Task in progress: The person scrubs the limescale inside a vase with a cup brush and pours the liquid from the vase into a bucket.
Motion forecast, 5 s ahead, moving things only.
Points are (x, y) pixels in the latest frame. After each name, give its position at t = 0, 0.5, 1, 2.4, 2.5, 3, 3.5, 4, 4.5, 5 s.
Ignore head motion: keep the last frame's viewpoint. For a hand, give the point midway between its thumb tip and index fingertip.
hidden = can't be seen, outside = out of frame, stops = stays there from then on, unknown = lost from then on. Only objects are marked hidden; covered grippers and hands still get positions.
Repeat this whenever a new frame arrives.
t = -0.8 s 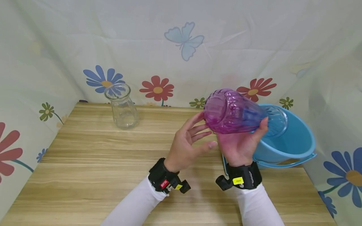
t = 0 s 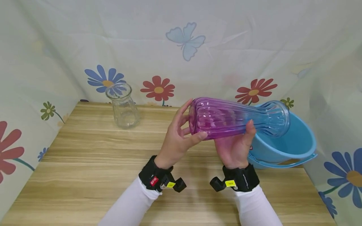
blue and purple ribbed glass vase: (238, 118) (233, 119) (210, 126) (185, 131) (184, 131) (181, 132) (178, 129) (175, 127) (174, 126) (167, 122)
left hand: (200, 115) (194, 118) (181, 132) (183, 141) (183, 141) (184, 142) (183, 139) (180, 136) (178, 135) (173, 131)
right hand: (240, 113) (233, 115) (210, 122) (182, 130) (181, 132) (178, 133) (191, 127) (194, 130) (188, 132) (182, 128)

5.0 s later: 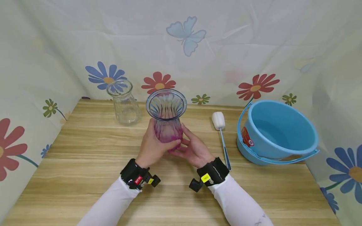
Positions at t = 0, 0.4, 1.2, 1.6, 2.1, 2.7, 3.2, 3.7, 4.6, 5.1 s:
blue and purple ribbed glass vase: (167, 119) (155, 117) (123, 112) (112, 112) (105, 112) (99, 113) (96, 114) (92, 112) stops
left hand: (173, 127) (163, 122) (135, 115) (124, 113) (115, 114) (109, 114) (106, 114) (101, 113) (84, 99) (120, 99)
right hand: (183, 125) (172, 122) (142, 118) (140, 118) (135, 120) (129, 122) (127, 122) (124, 123) (138, 124) (144, 120)

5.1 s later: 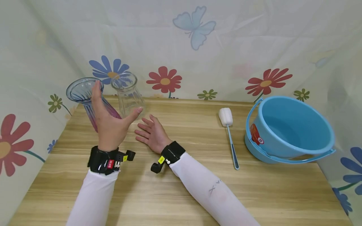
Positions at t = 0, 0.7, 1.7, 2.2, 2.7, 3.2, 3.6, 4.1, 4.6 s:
clear glass vase: (129, 97) (129, 97) (128, 95) (130, 97) (136, 100) (141, 105) (146, 108) (155, 111) (169, 116)
left hand: (125, 96) (133, 99) (134, 93) (136, 94) (143, 96) (147, 101) (151, 104) (162, 107) (175, 114)
right hand: (150, 117) (153, 116) (157, 112) (158, 112) (159, 112) (159, 113) (163, 116) (172, 119) (184, 125)

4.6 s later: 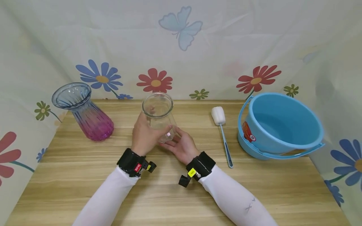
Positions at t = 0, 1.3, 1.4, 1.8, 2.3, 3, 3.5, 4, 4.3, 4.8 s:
clear glass vase: (160, 118) (184, 135) (186, 137) (189, 145) (191, 150) stops
left hand: (166, 115) (190, 132) (191, 134) (193, 141) (195, 146) stops
right hand: (176, 126) (202, 138) (202, 139) (206, 145) (206, 150) (204, 151) (204, 152) (206, 152) (213, 148) (224, 146)

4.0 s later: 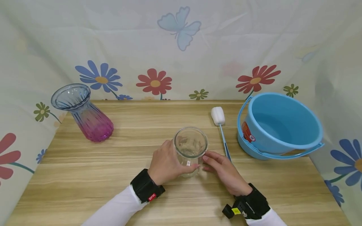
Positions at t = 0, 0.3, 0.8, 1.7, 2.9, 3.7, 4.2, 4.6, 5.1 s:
sponge cup brush with blue handle: (222, 133) (222, 133) (222, 133) (221, 133) (228, 131) (229, 136) (233, 142) (233, 143) (238, 143)
right hand: (205, 152) (212, 149) (224, 146) (226, 149) (232, 138) (239, 142) (258, 144) (264, 150) (278, 155)

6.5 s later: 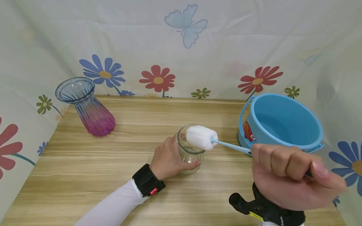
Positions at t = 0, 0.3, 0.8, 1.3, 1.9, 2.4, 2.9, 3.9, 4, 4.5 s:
sponge cup brush with blue handle: (230, 146) (222, 145) (221, 143) (206, 145) (201, 144) (198, 144) (198, 143) (201, 144) (202, 144) (206, 143)
right hand: (307, 173) (285, 165) (276, 158) (234, 137) (215, 135) (207, 133) (208, 130) (214, 129) (217, 129) (233, 126)

